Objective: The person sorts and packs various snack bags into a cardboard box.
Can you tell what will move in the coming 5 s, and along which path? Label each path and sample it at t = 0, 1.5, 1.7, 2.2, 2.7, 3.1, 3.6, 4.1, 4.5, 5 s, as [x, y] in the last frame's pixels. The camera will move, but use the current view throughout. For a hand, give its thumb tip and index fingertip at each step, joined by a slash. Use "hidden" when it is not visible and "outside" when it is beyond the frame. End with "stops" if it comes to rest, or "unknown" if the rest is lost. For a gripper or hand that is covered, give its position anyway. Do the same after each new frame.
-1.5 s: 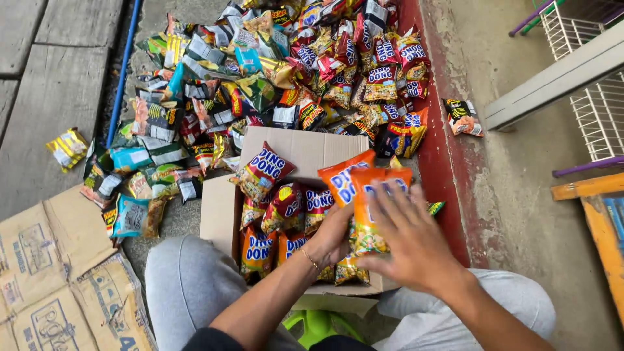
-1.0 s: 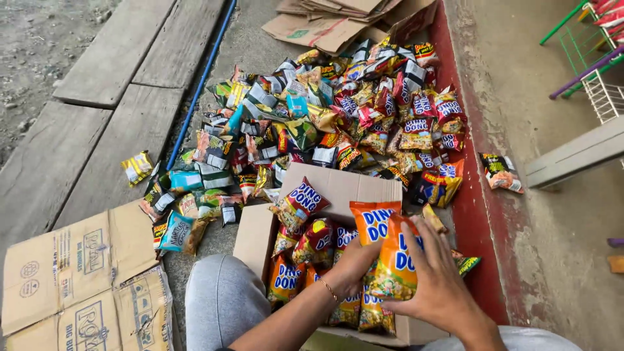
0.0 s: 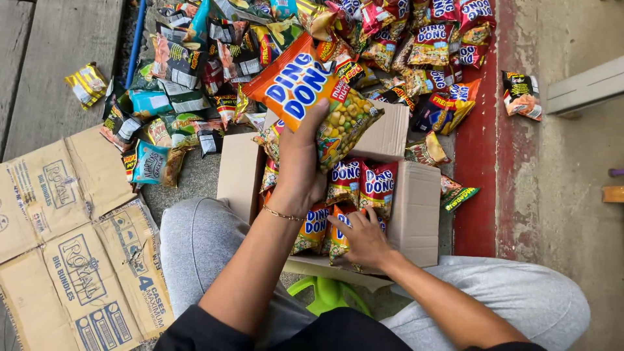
orange Ding Dong snack bag: [314, 100] [318, 107] [322, 106] [330, 117] [400, 168] [402, 194] [399, 194] [392, 192] [390, 195] [361, 244]
left hand: [321, 103]/[327, 95] [327, 110]/[329, 101] [328, 111]/[332, 103] [340, 121]/[342, 113] [401, 187]/[393, 168] [410, 218]/[402, 199] [407, 210]/[390, 188] [406, 205]/[394, 182] [402, 207]/[377, 187] [351, 217]/[338, 186]
right hand: [344, 253]/[330, 215] [378, 216]/[363, 193] [377, 210]/[364, 184] [380, 209]/[372, 177] [381, 232]/[425, 155] [383, 231]/[422, 149] [383, 230]/[416, 154] [375, 234]/[407, 161] [378, 230]/[389, 160] [367, 260]/[354, 222]

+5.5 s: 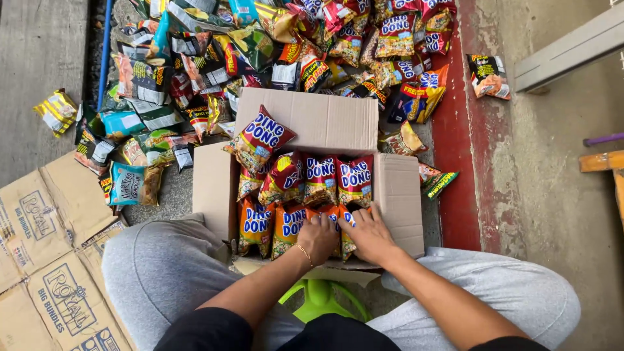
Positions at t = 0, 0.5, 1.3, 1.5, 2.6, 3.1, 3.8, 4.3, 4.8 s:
red and yellow Ding Dong snack bag: [282, 178] [282, 178] [293, 166] [340, 171] [380, 206] [389, 191] [390, 200] [392, 202] [394, 202]
left hand: [328, 244]/[326, 224] [322, 263]/[327, 220] [288, 182]/[273, 166] [336, 193]/[323, 170] [363, 217]/[339, 231] [282, 206]/[251, 179] [269, 192]/[242, 175] [260, 192]/[237, 175] [276, 188]/[273, 160]
right hand: [359, 242]/[341, 219] [358, 244]/[339, 215] [357, 259]/[344, 215] [345, 237]/[352, 159] [388, 238]/[375, 171] [379, 227]/[383, 157] [378, 234]/[375, 164] stops

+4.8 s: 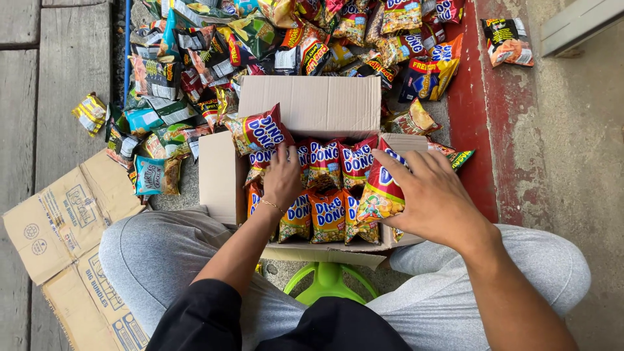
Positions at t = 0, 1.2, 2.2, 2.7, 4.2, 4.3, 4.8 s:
red and yellow Ding Dong snack bag: [383, 185] [387, 192] [376, 201] stops
left hand: [286, 177]/[282, 148] [291, 170]/[291, 147] [277, 175]/[253, 155] [262, 172]/[262, 149] [297, 163]/[288, 154] [295, 155]/[282, 152] [292, 160]/[279, 145]
right hand: [382, 221]/[376, 149] [389, 230]/[372, 159] [376, 234]/[363, 165] [379, 233]/[362, 166] [382, 234]/[362, 170] stops

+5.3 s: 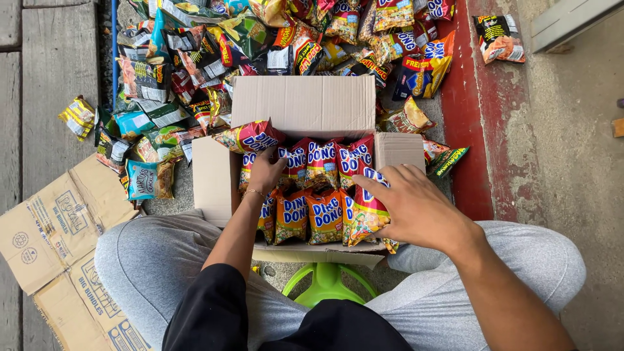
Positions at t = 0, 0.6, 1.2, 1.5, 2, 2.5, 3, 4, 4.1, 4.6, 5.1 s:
red and yellow Ding Dong snack bag: [369, 204] [365, 209] [299, 222] [253, 218] [233, 164] [229, 173] stops
dark red Ding Dong snack bag: [249, 137] [248, 141] [260, 120] [242, 93] [184, 54] [193, 65] [348, 153] [341, 172] [335, 174] [283, 164] [286, 170]
left hand: [284, 160]/[274, 144] [278, 151]/[267, 128] [269, 135]/[251, 122] [242, 103]/[228, 99] [169, 55]/[183, 57] [188, 60]/[195, 63] [350, 162]/[340, 151] [347, 160]/[340, 139] [317, 117]/[309, 103] [200, 55]/[208, 54] [193, 61]/[200, 61]
right hand: [371, 235]/[352, 174] [379, 232]/[348, 174] [321, 235]/[298, 201] [274, 231]/[255, 204] [251, 187]/[241, 151] [275, 182]/[256, 124] [341, 215]/[358, 125] [341, 206]/[344, 132] [337, 207]/[335, 136] [289, 187]/[272, 136] [340, 204]/[329, 152]

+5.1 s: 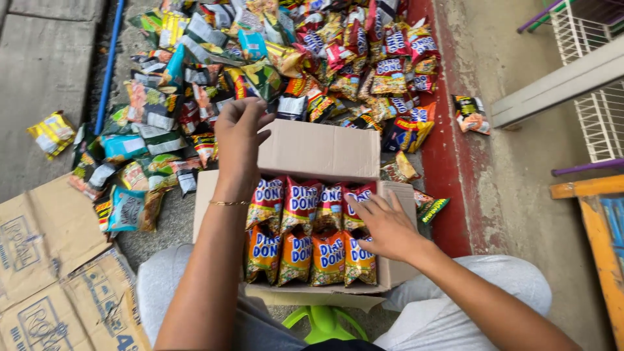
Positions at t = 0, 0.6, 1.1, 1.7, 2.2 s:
left hand: [257, 103]/[259, 102] [302, 197]/[291, 181] [308, 198]/[293, 184] stops
right hand: [358, 245]/[351, 195] [383, 265]/[374, 228] stops

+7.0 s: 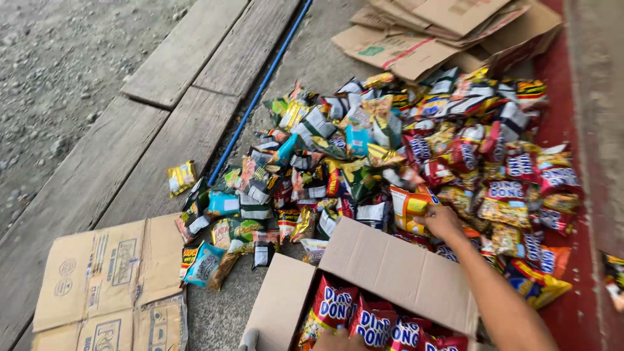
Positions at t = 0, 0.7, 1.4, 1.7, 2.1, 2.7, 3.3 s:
orange and yellow snack bag: [411, 209] [458, 308] outside outside [446, 313] outside outside
orange Ding Dong snack bag: hidden outside outside outside outside outside [417, 325]
right hand: [415, 218]/[428, 216] outside outside outside/[520, 347] outside/[488, 319] outside/[487, 350] outside

